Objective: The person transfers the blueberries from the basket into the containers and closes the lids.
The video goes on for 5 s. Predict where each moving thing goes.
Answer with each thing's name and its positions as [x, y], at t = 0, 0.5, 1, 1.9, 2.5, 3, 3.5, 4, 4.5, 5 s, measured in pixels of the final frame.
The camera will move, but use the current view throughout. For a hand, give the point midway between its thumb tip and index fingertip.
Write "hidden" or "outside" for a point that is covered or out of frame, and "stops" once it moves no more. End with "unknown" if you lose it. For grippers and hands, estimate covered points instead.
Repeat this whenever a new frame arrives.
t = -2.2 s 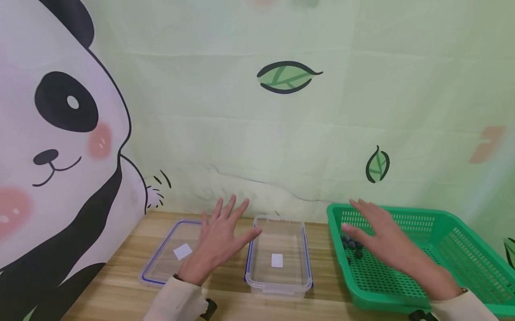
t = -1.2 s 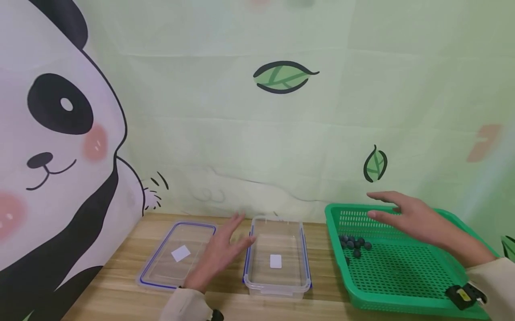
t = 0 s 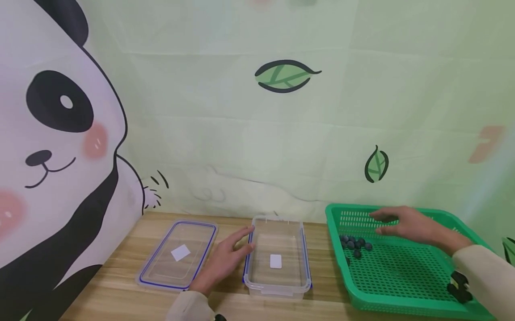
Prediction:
blueberry: [369, 246] [369, 246] [369, 246] [369, 246] [369, 229] [362, 213] [357, 201] [341, 205] [310, 221] [294, 234]
right hand: [359, 219] [358, 228] [356, 237] [357, 239] [357, 225] [351, 210] [347, 200] [333, 203] [303, 219] [288, 231]

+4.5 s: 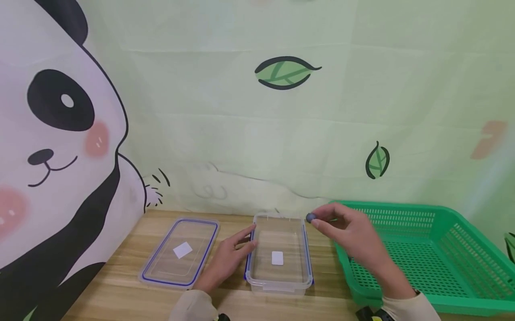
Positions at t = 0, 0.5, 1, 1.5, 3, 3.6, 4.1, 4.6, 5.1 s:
blueberry: [311, 218] [295, 231] [279, 246] [271, 253] hidden [256, 288] stops
right hand: [304, 216] [289, 228] [275, 240] [269, 246] [269, 248] [296, 215] [331, 190] [345, 190] [349, 198]

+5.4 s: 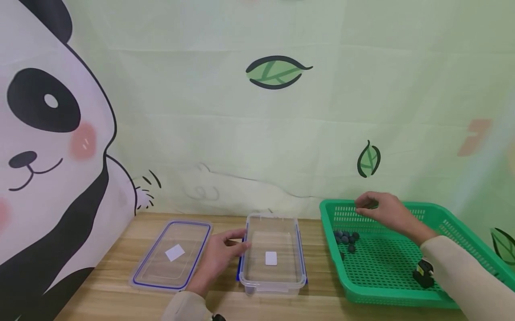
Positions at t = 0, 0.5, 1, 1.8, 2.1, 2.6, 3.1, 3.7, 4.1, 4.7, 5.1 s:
blueberry: [356, 236] [356, 236] [356, 236] [352, 222] [350, 207] [348, 192] [331, 194] [294, 221] [275, 237] [259, 260] [257, 263]
right hand: [344, 205] [345, 219] [345, 229] [342, 218] [339, 205] [339, 191] [323, 193] [289, 217] [271, 232] [255, 252] [255, 253]

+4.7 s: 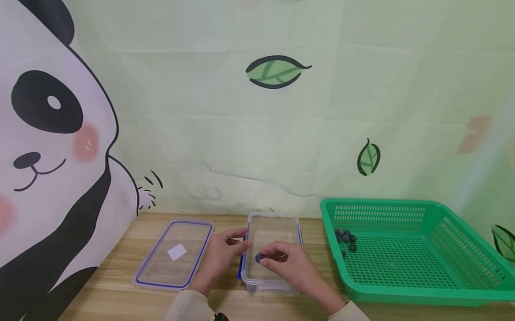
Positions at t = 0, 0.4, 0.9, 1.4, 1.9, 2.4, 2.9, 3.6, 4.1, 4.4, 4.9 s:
blueberry: [260, 258] [258, 261] [273, 231] stops
blueberry: [352, 238] [352, 238] [352, 238] [352, 238] [352, 238] [352, 238] [352, 238] [353, 236] [352, 233] [347, 216] [331, 200]
right hand: [256, 251] [256, 251] [257, 249] [273, 222] [323, 190] [339, 212] [342, 227] [343, 231] [341, 229] [337, 214] [323, 199]

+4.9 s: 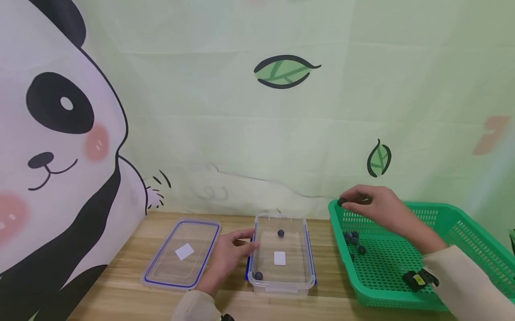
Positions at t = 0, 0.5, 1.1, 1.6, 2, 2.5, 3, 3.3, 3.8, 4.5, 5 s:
blueberry: [341, 202] [316, 212] [288, 233] [285, 243] [272, 276] stops
right hand: [332, 200] [309, 208] [283, 228] [279, 236] [280, 235] [284, 228] [305, 202] [320, 192] [339, 195] [347, 219] [348, 237]

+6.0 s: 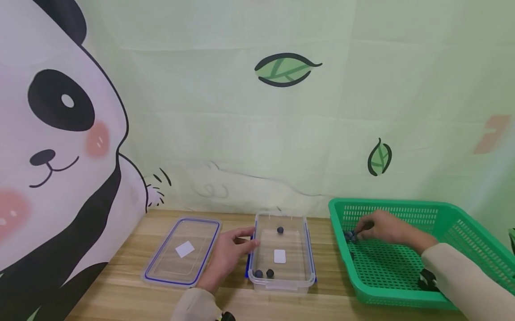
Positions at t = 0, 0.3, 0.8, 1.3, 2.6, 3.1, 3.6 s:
blueberry: [356, 234] [355, 219] [349, 200] [332, 204] [286, 248] hidden hidden
right hand: [346, 231] [344, 215] [338, 197] [324, 201] [280, 240] [278, 246] [292, 226]

